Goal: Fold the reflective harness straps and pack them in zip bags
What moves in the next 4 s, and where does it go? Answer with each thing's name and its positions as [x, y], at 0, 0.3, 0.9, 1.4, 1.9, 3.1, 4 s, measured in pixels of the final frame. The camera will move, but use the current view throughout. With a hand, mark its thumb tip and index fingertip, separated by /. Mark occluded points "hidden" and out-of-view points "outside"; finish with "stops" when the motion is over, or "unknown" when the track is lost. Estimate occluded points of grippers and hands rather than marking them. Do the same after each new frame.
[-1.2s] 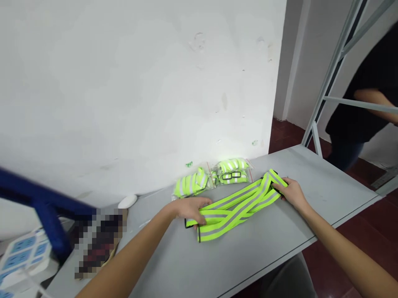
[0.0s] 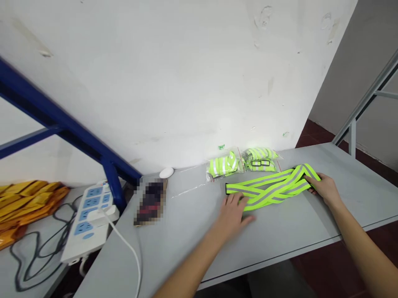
neon green reflective harness: [274, 188] [274, 187] [273, 187] [276, 186] [273, 192] [267, 192] [254, 197]
left hand: [250, 210]/[249, 199] [241, 211]/[242, 209] [260, 197]/[258, 192] [257, 191]/[257, 185] [266, 201]/[257, 203] [246, 192]/[254, 188] [288, 201]/[280, 179]
right hand: [304, 177]/[308, 178] [304, 176]/[309, 176] [300, 173]/[304, 178] [305, 177]/[311, 178] [306, 179]/[313, 178] [290, 171]/[287, 168] [297, 182]/[306, 184]

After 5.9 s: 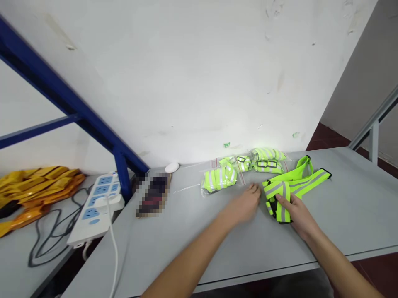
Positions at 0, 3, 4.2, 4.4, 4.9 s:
neon green reflective harness: [292, 185] [275, 201] [258, 205] [259, 207] [260, 184]
left hand: [262, 201]/[268, 191] [254, 193]/[254, 189] [245, 188]/[249, 195] [241, 185]/[250, 196] [254, 202]/[258, 187]
right hand: [276, 192]/[272, 188] [302, 185]/[300, 180] [244, 194]/[235, 195] [247, 193]/[237, 190] [265, 173]/[263, 174]

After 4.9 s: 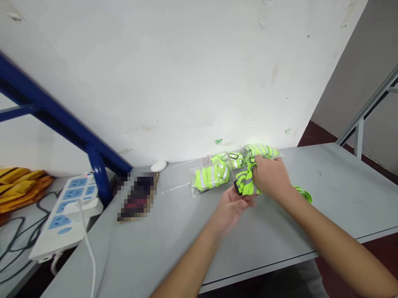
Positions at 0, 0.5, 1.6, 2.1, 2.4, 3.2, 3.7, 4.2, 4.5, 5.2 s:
neon green reflective harness: [254, 182] [261, 204] [256, 207] [254, 204] [252, 199] [245, 190] [249, 190] [246, 188] [245, 188] [249, 191]
left hand: [249, 201]/[252, 185] [241, 182]/[242, 180] [234, 175]/[232, 176] [236, 176]/[230, 175] [233, 175]/[226, 174] [229, 175]/[222, 172] [227, 174]/[224, 176] [229, 177]/[230, 175] [234, 181]/[230, 171] [224, 175]/[230, 173]
right hand: [259, 171]/[257, 171] [249, 188]/[249, 188] [246, 182]/[249, 184] [255, 187]/[262, 187] [257, 170]/[259, 172] [281, 187]/[277, 186] [283, 182]/[278, 180] [251, 199]/[246, 170] [249, 191]/[243, 183] [259, 185]/[252, 169]

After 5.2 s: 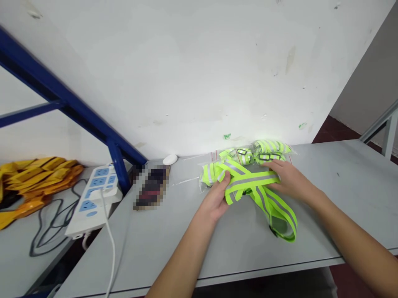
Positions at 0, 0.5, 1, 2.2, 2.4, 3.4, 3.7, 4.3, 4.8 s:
neon green reflective harness: [257, 189] [261, 186] [249, 186] [255, 182] [256, 181] [253, 173] [252, 176] [255, 192] [277, 190]
left hand: [231, 171]/[238, 169] [234, 171]/[242, 173] [232, 170]/[242, 174] [235, 170]/[242, 171] [234, 168]/[241, 168] [233, 159]/[242, 157] [228, 160]/[242, 159] [254, 223]/[259, 191] [262, 196]/[271, 183]
right hand: [268, 183]/[261, 166] [277, 173]/[268, 163] [253, 195]/[255, 191] [256, 202]/[257, 189] [255, 197]/[257, 196] [255, 199]/[259, 201] [259, 204]/[263, 204] [272, 195]/[268, 190] [280, 180]/[274, 174]

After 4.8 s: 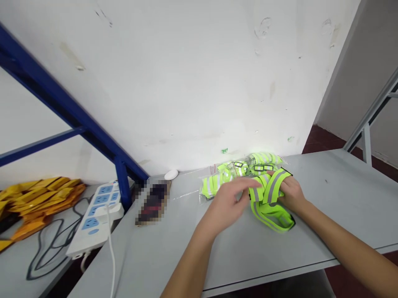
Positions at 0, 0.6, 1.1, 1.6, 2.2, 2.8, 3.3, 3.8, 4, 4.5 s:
neon green reflective harness: [271, 197] [264, 202] [251, 211] [258, 213] [256, 210] [248, 211] [254, 209] [259, 210] [257, 214] [262, 214]
left hand: [254, 200]/[260, 187] [253, 190]/[249, 172] [232, 192]/[240, 193] [228, 189]/[246, 196] [229, 198]/[230, 187] [205, 204]/[201, 192] [221, 218]/[213, 198] [225, 221]/[213, 201] [221, 220]/[214, 212] [225, 218]/[217, 216]
right hand: [273, 187]/[267, 182] [277, 183]/[274, 173] [291, 201]/[285, 201] [235, 205]/[233, 197] [232, 198]/[234, 183] [268, 225]/[253, 218] [294, 203]/[275, 199] [299, 204]/[285, 189] [240, 208]/[240, 200] [224, 188]/[227, 196]

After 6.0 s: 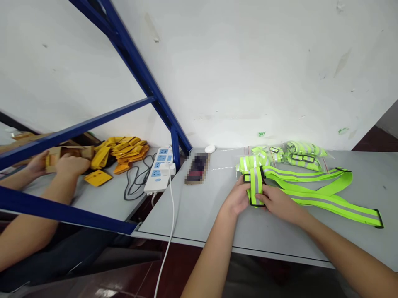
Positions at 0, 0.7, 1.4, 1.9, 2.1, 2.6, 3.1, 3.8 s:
neon green reflective harness: [298, 190] [307, 194] [304, 196] [304, 194] [301, 193] [299, 192] [292, 191] [289, 191]
left hand: [257, 188]/[256, 176] [261, 176]/[256, 172] [269, 189]/[266, 177] [258, 171]/[259, 183] [256, 171]/[260, 177] [260, 175]/[258, 172] [254, 173]/[247, 169] [249, 178]/[241, 170]
right hand: [257, 194]/[259, 200] [268, 173]/[270, 177] [263, 172]/[261, 179] [266, 170]/[262, 178] [256, 180]/[260, 191] [253, 185]/[259, 198] [256, 198]/[264, 212] [263, 215]/[263, 207]

